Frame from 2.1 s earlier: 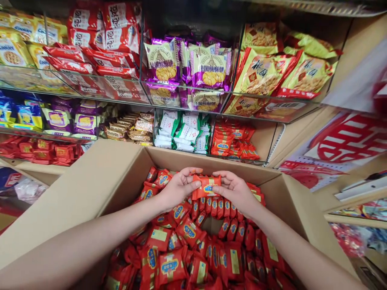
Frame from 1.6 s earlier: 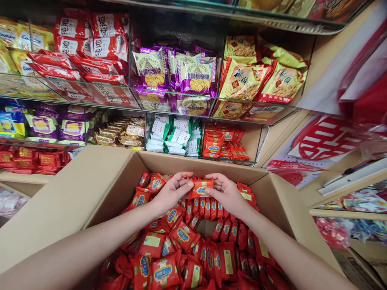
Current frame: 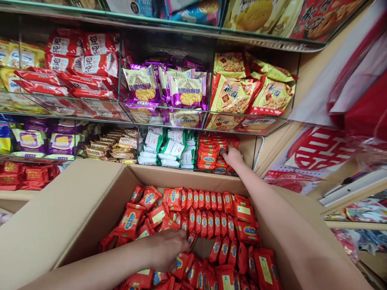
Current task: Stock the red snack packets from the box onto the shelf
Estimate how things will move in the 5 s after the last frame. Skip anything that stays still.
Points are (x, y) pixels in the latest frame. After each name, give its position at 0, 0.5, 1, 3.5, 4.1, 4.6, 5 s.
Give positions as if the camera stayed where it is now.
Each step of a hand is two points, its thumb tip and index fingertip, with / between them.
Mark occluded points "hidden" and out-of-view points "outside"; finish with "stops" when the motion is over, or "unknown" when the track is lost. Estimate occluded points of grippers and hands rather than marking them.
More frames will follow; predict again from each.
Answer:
red snack packet: hidden (190, 229) (197, 207) hidden hidden hidden hidden
left hand: (174, 274)/(189, 256) (190, 240)/(189, 228) (191, 206)/(189, 200) (182, 258)/(188, 249) outside/(176, 275) outside/(174, 277) (162, 289)/outside
right hand: (221, 152)/(224, 148) (222, 164)/(219, 161) (204, 205)/(201, 201) unknown

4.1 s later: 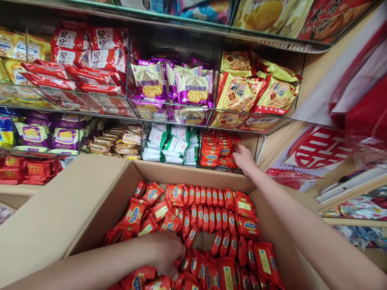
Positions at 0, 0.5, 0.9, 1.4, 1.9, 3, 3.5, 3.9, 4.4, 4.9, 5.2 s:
red snack packet: hidden hidden hidden (205, 211) (203, 211) hidden (225, 150) hidden hidden hidden hidden
red snack packet: hidden hidden hidden hidden hidden hidden (189, 201) (189, 204) (190, 205) (191, 204) (234, 156)
left hand: (176, 282)/(180, 266) (173, 280)/(178, 268) (167, 279)/(170, 280) (200, 205)/(192, 206) (199, 209)/(195, 201) (195, 231)/(200, 220) (198, 210)/(196, 191) (197, 209)/(194, 204) (199, 213)/(194, 202) (199, 211)/(193, 199) (198, 212)/(194, 196)
right hand: (234, 152)/(233, 142) (227, 156)/(228, 151) (221, 184)/(214, 183) (203, 218)/(203, 201) (210, 203)/(204, 208) unknown

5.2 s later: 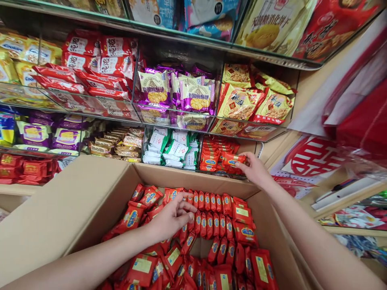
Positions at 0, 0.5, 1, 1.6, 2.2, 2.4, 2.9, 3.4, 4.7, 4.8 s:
red snack packet: (233, 161) (225, 160) (224, 160) (227, 160) (227, 160) (227, 160) (227, 160) (227, 160) hidden hidden
red snack packet: hidden hidden hidden hidden (192, 243) (194, 236) (206, 221) (205, 207) (202, 216) (201, 216)
left hand: (197, 217)/(194, 200) (192, 229)/(197, 214) unknown
right hand: (234, 163)/(235, 157) (226, 161)/(226, 155) (219, 160)/(228, 151) (200, 257)/(195, 228) (203, 243)/(198, 235) (199, 238)/(194, 212) (210, 220)/(209, 209) (213, 215)/(217, 209) (208, 220)/(210, 209) (207, 222)/(210, 210)

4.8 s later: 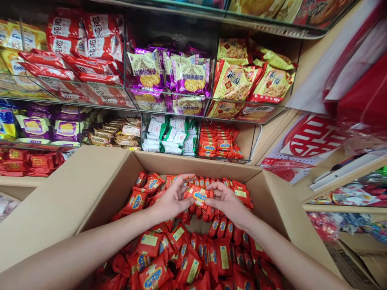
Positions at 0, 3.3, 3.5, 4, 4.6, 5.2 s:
left hand: (197, 200)/(195, 177) (184, 230)/(190, 232) (182, 229)/(186, 232) (177, 207)/(176, 195) (175, 190)/(175, 185) (197, 191)/(194, 188)
right hand: (204, 200)/(207, 191) (216, 197)/(224, 206) (214, 191)/(217, 197) (206, 223)/(205, 211) (301, 156)/(295, 161) (204, 199)/(201, 198)

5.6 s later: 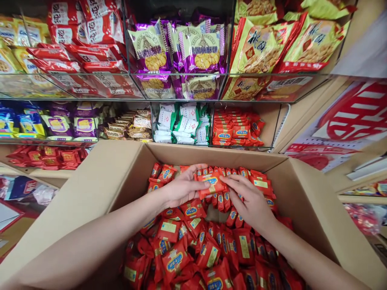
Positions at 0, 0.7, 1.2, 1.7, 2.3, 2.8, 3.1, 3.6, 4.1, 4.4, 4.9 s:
red snack packet: (212, 183) (218, 188) (259, 121) (252, 125) hidden hidden hidden hidden hidden hidden hidden
red snack packet: hidden hidden hidden hidden hidden (199, 197) (210, 183) (215, 184) (247, 141) (254, 120) (249, 125)
left hand: (212, 181)/(210, 169) (219, 191)/(212, 183) (214, 202)/(211, 191) (209, 216)/(213, 212) (197, 213)/(203, 209) (202, 199)/(200, 192) (208, 176)/(203, 176) (212, 183)/(206, 174) (212, 181)/(206, 178) (215, 194)/(208, 191) (212, 210)/(211, 207)
right hand: (231, 188)/(222, 177) (220, 193)/(217, 188) (259, 124)/(266, 115) (257, 123)/(254, 123) (219, 190)/(219, 189) (204, 214)/(202, 196) (212, 189)/(210, 182) (216, 187)/(219, 176) (244, 149)/(250, 139) (255, 121)/(260, 112) (252, 124)/(249, 123)

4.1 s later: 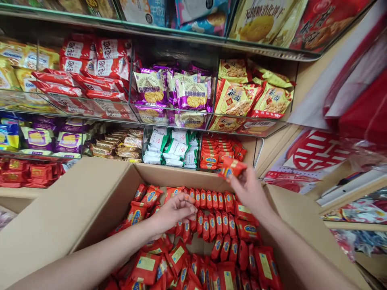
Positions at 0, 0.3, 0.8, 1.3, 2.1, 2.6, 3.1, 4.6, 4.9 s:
red snack packet: (232, 168) (238, 148) (234, 151) hidden hidden hidden hidden hidden hidden
red snack packet: hidden hidden hidden hidden hidden hidden hidden (200, 230) (204, 208)
left hand: (199, 209)/(194, 204) (201, 222)/(195, 218) (198, 241)/(197, 237) (195, 251)/(197, 247) (187, 273)/(193, 262) (183, 281)/(192, 269) (181, 276)/(192, 263) (198, 221)/(196, 215) (199, 205)/(196, 197)
right hand: (229, 176)/(234, 166) (239, 150)/(243, 142) (237, 151)/(234, 149) (237, 151)/(234, 149) (237, 156)/(234, 147) unknown

